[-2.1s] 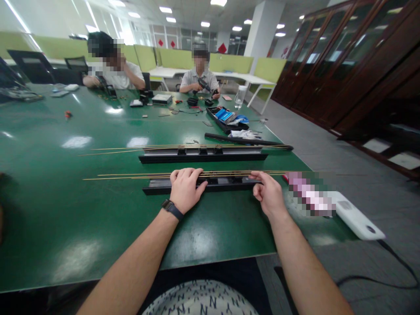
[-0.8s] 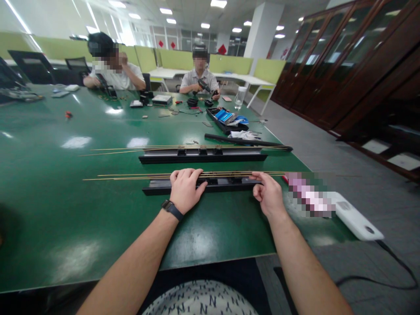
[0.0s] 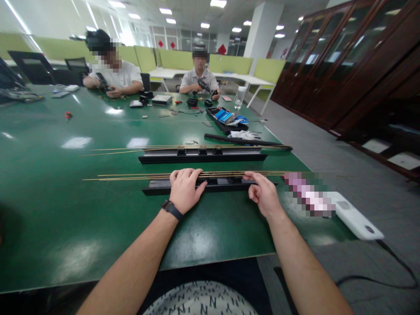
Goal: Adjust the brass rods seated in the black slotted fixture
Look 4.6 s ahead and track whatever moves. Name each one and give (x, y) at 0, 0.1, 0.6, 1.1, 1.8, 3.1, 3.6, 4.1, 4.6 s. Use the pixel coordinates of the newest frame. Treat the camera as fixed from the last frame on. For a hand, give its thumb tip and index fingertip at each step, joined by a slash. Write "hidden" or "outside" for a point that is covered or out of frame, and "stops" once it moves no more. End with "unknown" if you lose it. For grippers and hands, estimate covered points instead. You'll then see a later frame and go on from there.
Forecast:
long thin brass rod: (218, 177) (218, 177) (216, 177) (215, 177) (213, 177) (209, 177) (207, 177) (205, 177) (203, 177)

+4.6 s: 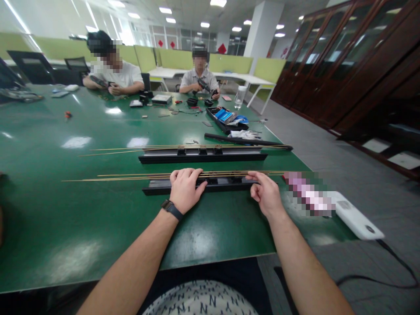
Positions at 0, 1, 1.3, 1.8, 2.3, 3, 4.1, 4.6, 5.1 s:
long thin brass rod: (203, 177) (198, 177) (197, 177) (194, 177) (191, 177) (186, 177) (178, 178) (173, 178) (172, 178)

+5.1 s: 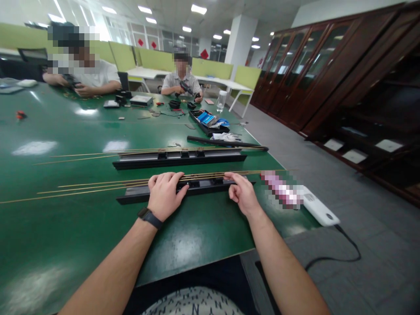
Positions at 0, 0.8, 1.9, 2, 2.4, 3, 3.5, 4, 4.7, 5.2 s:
right hand: (233, 175)/(226, 174) (238, 173)/(230, 174) (235, 173)/(228, 173) (233, 174)/(227, 173) (235, 173)/(229, 173) (234, 173)/(228, 174) (232, 173)/(229, 179) (226, 171)/(225, 178) stops

